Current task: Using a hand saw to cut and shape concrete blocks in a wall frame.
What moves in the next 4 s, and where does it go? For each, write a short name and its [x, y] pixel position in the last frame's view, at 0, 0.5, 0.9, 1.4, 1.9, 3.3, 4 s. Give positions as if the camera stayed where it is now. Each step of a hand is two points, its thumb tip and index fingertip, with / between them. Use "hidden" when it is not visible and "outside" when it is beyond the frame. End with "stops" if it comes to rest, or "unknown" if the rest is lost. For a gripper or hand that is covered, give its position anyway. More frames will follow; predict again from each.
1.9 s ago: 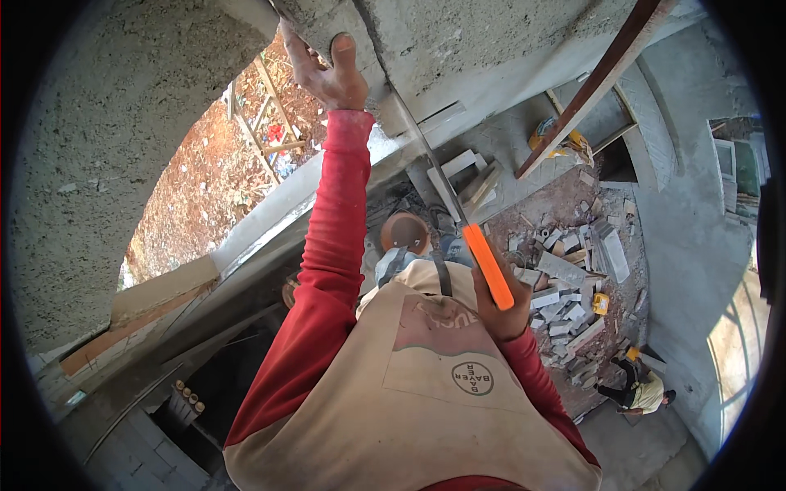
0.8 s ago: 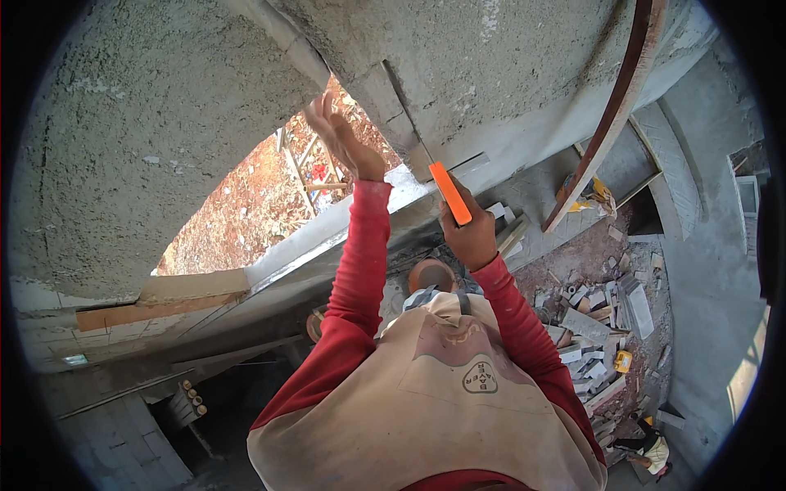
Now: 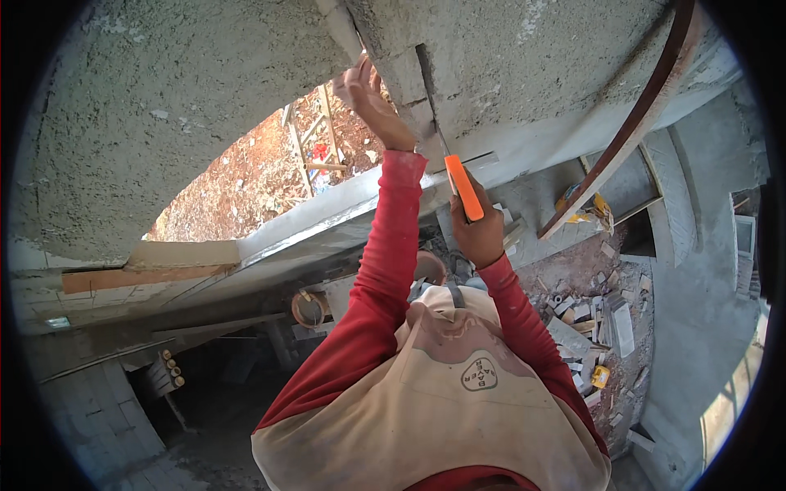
left hand: [347, 89]/[348, 63] [412, 72]/[377, 53] [407, 66]/[378, 54] [412, 55]/[357, 44] [398, 72]/[370, 65] [357, 65]/[363, 60] [394, 83]/[388, 72]

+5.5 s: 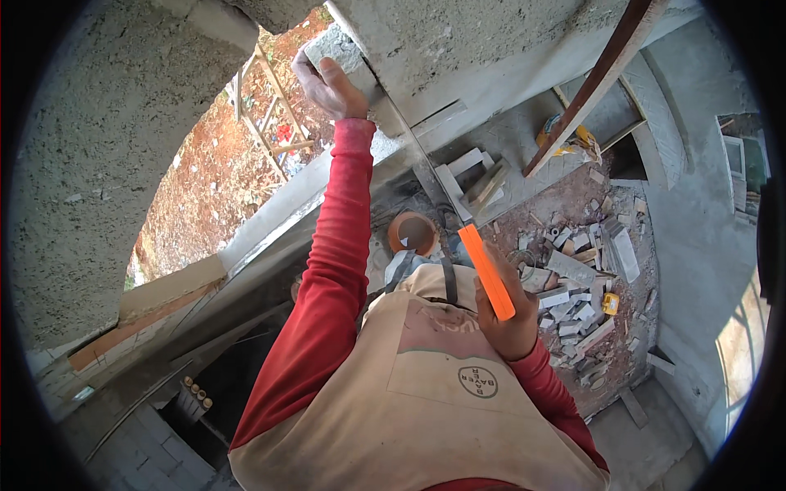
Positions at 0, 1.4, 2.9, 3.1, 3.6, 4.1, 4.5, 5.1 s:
hand saw with orange handle: [452, 203] [462, 219] [454, 200] [435, 171] [438, 183] [462, 210] [474, 234] [461, 192]
left hand: [321, 58]/[313, 46] [327, 55]/[315, 42] [325, 53]/[317, 41] [322, 57]/[321, 43] [323, 58]/[317, 45] [474, 180]/[462, 188] [495, 224]/[481, 223] [474, 167]/[458, 169]
right hand: [477, 267]/[485, 232] [493, 300]/[499, 270] [483, 268]/[491, 242] [453, 222]/[461, 194] [455, 241]/[467, 205] [490, 297]/[505, 255] [512, 326]/[521, 292] [493, 259]/[495, 235]

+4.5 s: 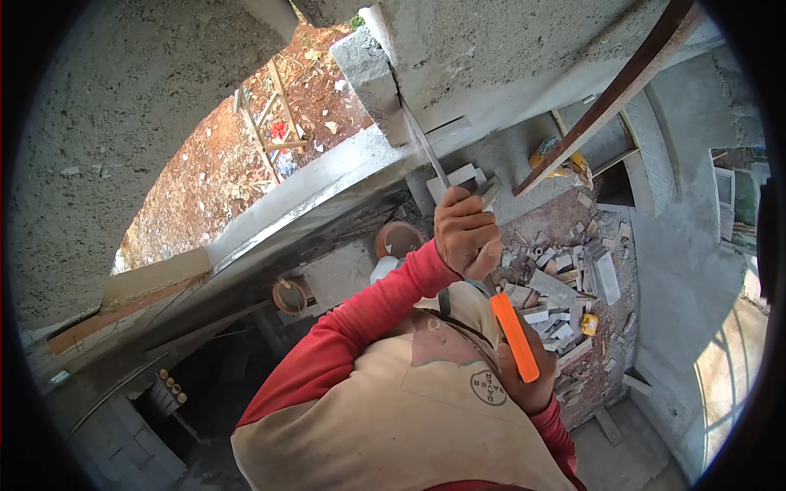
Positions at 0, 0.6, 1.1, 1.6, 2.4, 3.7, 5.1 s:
hand saw with orange handle: [474, 252] [463, 210] [453, 201] [450, 203] [472, 264] [440, 186] [442, 187]
left hand: [494, 244]/[480, 241] [478, 187]/[462, 187] [467, 187]/[452, 189] [459, 179]/[448, 176] [491, 263]/[478, 258] [439, 143]/[430, 150] [442, 142]/[430, 151]
right hand: [505, 342]/[515, 311] [488, 277]/[492, 254] [477, 276]/[483, 247] [471, 272]/[480, 241] [494, 339]/[503, 308] [452, 241]/[461, 211] [453, 240]/[461, 210]

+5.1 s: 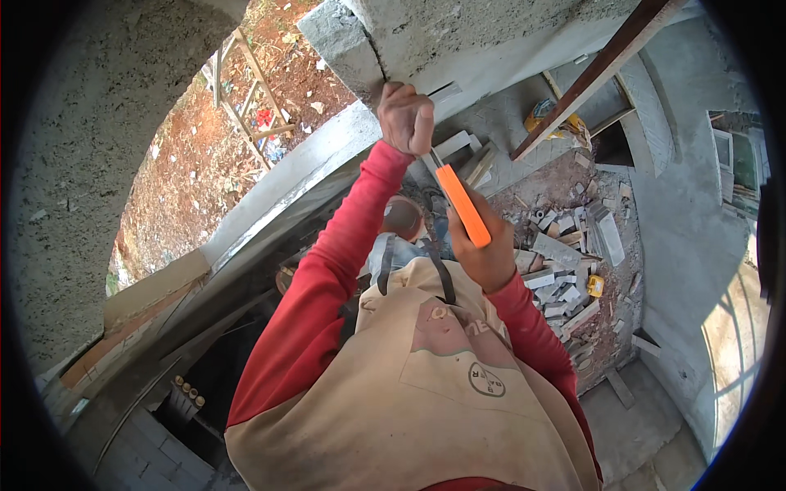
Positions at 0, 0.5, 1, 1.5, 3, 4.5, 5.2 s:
hand saw with orange handle: [436, 160] [441, 164] [432, 156] [443, 175] [439, 176] [433, 177] [421, 151]
left hand: [431, 112]/[419, 122] [437, 115]/[422, 128] [429, 110]/[418, 121] [443, 137]/[428, 142] [349, 69]/[354, 70] [338, 74]/[344, 73] [340, 71]/[348, 70]
right hand: [454, 215]/[460, 182] [457, 218]/[463, 183] [453, 214]/[458, 183] [462, 230]/[466, 197] [477, 265]/[484, 232] [465, 248]/[467, 218] [434, 195]/[439, 164]

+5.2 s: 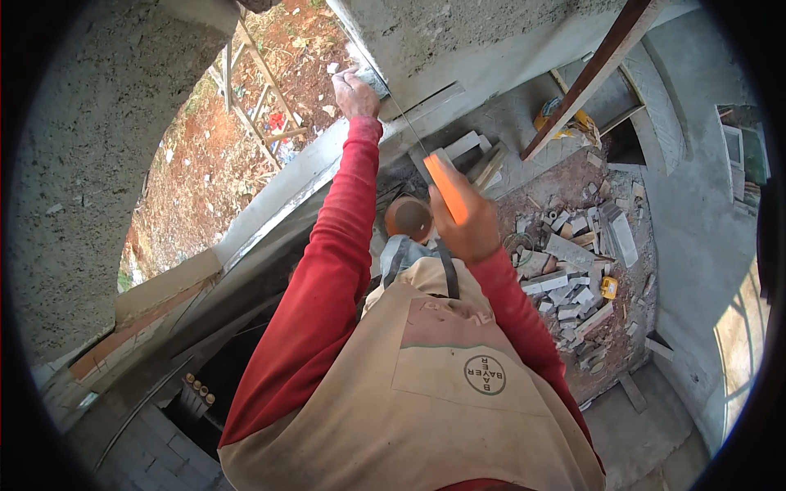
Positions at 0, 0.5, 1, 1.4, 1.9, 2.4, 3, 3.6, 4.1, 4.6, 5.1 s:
hand saw with orange handle: [425, 150] [423, 155] [426, 157] [413, 123] [411, 116] [407, 113] [434, 173] [454, 197] [453, 192] [454, 196] [457, 202]
right hand: [438, 194]/[443, 163] [444, 207]/[448, 175] [444, 208]/[448, 175] [423, 152]/[429, 129] [427, 154]/[432, 129] [425, 150]/[429, 123] [457, 228]/[461, 200] [482, 266]/[486, 237] [484, 268]/[489, 239] [482, 263]/[485, 233] [485, 275]/[491, 246]

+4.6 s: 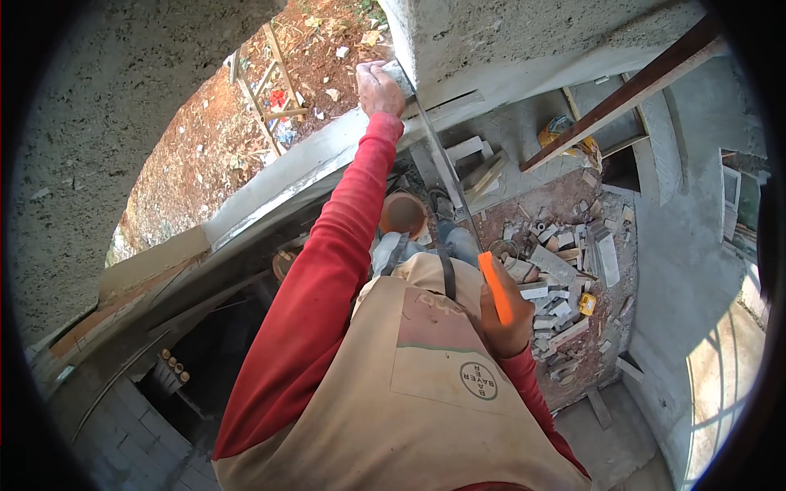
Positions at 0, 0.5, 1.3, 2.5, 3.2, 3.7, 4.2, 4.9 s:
hand saw with orange handle: [464, 206] [467, 212] [444, 154] [463, 196] [436, 136] [449, 174] [450, 185] [428, 124]
right hand: [484, 274]/[491, 245] [485, 286]/[494, 259] [452, 202]/[459, 177] [490, 274]/[494, 247] [450, 169]/[454, 146] [464, 228]/[468, 204] [470, 249]/[474, 226] [440, 151]/[444, 132]

